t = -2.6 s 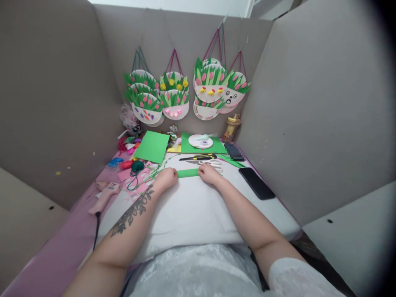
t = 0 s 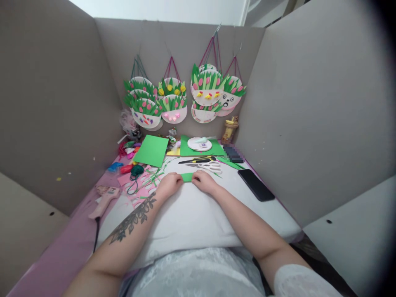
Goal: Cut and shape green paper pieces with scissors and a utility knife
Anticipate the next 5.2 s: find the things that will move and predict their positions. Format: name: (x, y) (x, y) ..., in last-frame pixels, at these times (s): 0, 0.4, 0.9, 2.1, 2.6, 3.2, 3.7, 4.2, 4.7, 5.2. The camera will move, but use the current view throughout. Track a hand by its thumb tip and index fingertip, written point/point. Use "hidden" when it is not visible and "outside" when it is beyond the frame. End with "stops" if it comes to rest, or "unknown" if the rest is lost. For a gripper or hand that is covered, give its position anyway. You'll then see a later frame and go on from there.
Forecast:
white-handled scissors: (207, 167) (207, 167) (207, 167) (207, 167) (207, 167) (206, 167) (225, 162) (228, 165) stops
black and yellow utility knife: (199, 160) (199, 160) (199, 160) (199, 160) (199, 160) (199, 160) (199, 160) (196, 161) (212, 171) (213, 173)
left hand: (181, 180)/(182, 182) (176, 180)/(176, 182) (173, 179)/(175, 179) (170, 182)/(170, 186) (170, 180)/(173, 181) (179, 179)/(181, 181) (185, 177)/(186, 179) (184, 177)/(185, 179) (181, 173)/(184, 174) (187, 176)/(193, 174)
right hand: (194, 181)/(193, 181) (195, 177)/(194, 179) (197, 178)/(190, 177) (193, 184)/(189, 184) (213, 170)/(208, 168) (208, 171)/(208, 164) (225, 164)/(231, 163) (198, 164)/(199, 158) (216, 173)/(210, 168) (213, 175)/(205, 170)

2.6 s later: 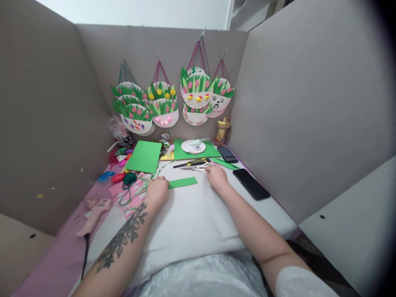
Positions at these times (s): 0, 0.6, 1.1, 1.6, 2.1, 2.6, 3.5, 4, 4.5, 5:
white-handled scissors: (201, 169) (201, 171) (220, 165) (223, 167) stops
black and yellow utility knife: (194, 163) (194, 163) (194, 163) (191, 165) (207, 175) (208, 176) (213, 177) (214, 176) (212, 174) (211, 174)
left hand: (165, 187)/(168, 188) (174, 185)/(176, 187) (180, 183)/(182, 184) (179, 182)/(181, 184) (176, 179)/(180, 180) (182, 181)/(189, 178) (178, 184)/(189, 178) (177, 180)/(179, 180) (179, 181)/(185, 179) (179, 183)/(185, 182)
right hand: (209, 173)/(204, 171) (204, 174)/(204, 167) (220, 166)/(226, 164) (194, 167)/(194, 162) (211, 176)/(206, 171) (209, 178)/(201, 174) (209, 179)/(203, 179) (209, 178)/(202, 177) stops

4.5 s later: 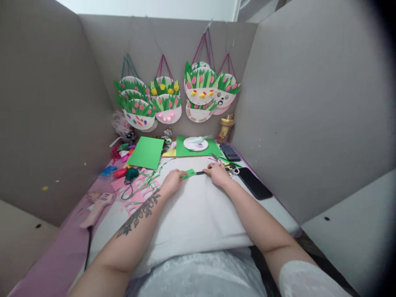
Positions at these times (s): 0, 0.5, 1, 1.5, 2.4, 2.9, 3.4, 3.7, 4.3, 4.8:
black and yellow utility knife: (214, 172) (213, 172) (210, 175) (208, 171) (206, 173) (205, 177) (205, 172) (203, 173) (202, 177) (209, 167)
left hand: (180, 178)/(186, 176) (180, 180)/(186, 178) (179, 179)/(185, 178) (179, 177)/(178, 179) (177, 181)/(185, 176) (176, 183)/(177, 180) (179, 181)/(183, 179) (180, 180)/(186, 177) (180, 178)/(187, 177) (184, 179)/(183, 177)
right hand: (210, 172)/(202, 172) (210, 174)/(202, 173) (206, 177)/(199, 177) (205, 175)/(197, 173) (202, 178)/(194, 176) (201, 180)/(191, 177) (203, 175)/(195, 173) (202, 175)/(194, 174) (197, 181)/(190, 180) (207, 170)/(200, 163)

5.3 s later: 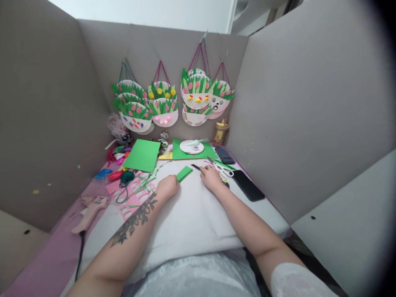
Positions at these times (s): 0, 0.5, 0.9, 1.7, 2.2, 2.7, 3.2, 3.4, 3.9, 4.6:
thin green paper strip: (184, 177) (184, 172) (179, 170) (179, 171) (168, 168) (162, 167) (154, 160) (151, 159) stops
white-handled scissors: (220, 169) (220, 169) (220, 169) (220, 169) (219, 167) (211, 158) (184, 175) (181, 176) (178, 178) (177, 178)
left hand: (175, 182)/(175, 183) (172, 171)/(171, 173) (186, 173)/(181, 179) (185, 172)/(180, 178) (172, 167)/(169, 170) (169, 167)/(167, 169) (168, 163)/(164, 165) (164, 161)/(159, 163) (165, 163)/(161, 163) (166, 166)/(162, 165)
right hand: (202, 174)/(199, 168) (199, 171)/(198, 174) (188, 176)/(189, 178) (190, 177)/(190, 180) (221, 172)/(224, 171) (210, 168)/(212, 168) (184, 185)/(185, 184) (182, 190)/(183, 186) (179, 195)/(180, 190) (179, 194)/(181, 191)

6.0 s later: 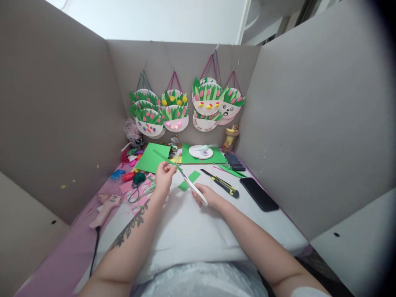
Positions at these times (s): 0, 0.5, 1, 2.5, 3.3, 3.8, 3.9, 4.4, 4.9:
thin green paper strip: (165, 158) (166, 158) (167, 159) (173, 160) (174, 163) (176, 163) (175, 163) (184, 178) (188, 186)
white-handled scissors: (188, 181) (188, 180) (188, 180) (190, 181) (191, 182) (192, 182) (190, 181) (202, 171) (205, 171)
left hand: (177, 166)/(170, 164) (177, 166)/(170, 164) (178, 167)/(171, 164) (181, 169)/(179, 173) (180, 169)/(178, 174) (181, 171)/(179, 176) (181, 170)/(179, 176) (182, 178)/(183, 180) (182, 180)/(183, 181)
right hand: (195, 198)/(194, 195) (195, 199)/(196, 195) (195, 198)/(196, 196) (197, 198)/(197, 195) (198, 198)/(198, 195) (198, 197)/(198, 195) (198, 197)/(198, 195) (198, 183)/(198, 184) (200, 185)/(196, 186)

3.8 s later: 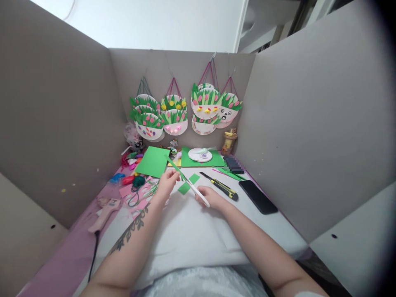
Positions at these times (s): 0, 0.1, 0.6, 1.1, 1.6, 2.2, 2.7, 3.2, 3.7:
thin green paper strip: (175, 167) (175, 167) (184, 181) (188, 189) (188, 186) (187, 175) (165, 165) stops
white-handled scissors: (191, 185) (190, 184) (202, 174) (204, 174) (207, 173) (204, 177) (190, 183) stops
left hand: (181, 174)/(178, 179) (181, 174)/(178, 179) (181, 181)/(183, 183) (181, 183)/(182, 184) (183, 182)/(185, 181) (192, 184)/(187, 187) (173, 168)/(171, 173) stops
right hand: (198, 200)/(198, 198) (197, 200)/(197, 198) (198, 186)/(197, 188) (200, 188)/(196, 189) (203, 187)/(197, 188) (196, 194)/(196, 189) (193, 203)/(193, 198) stops

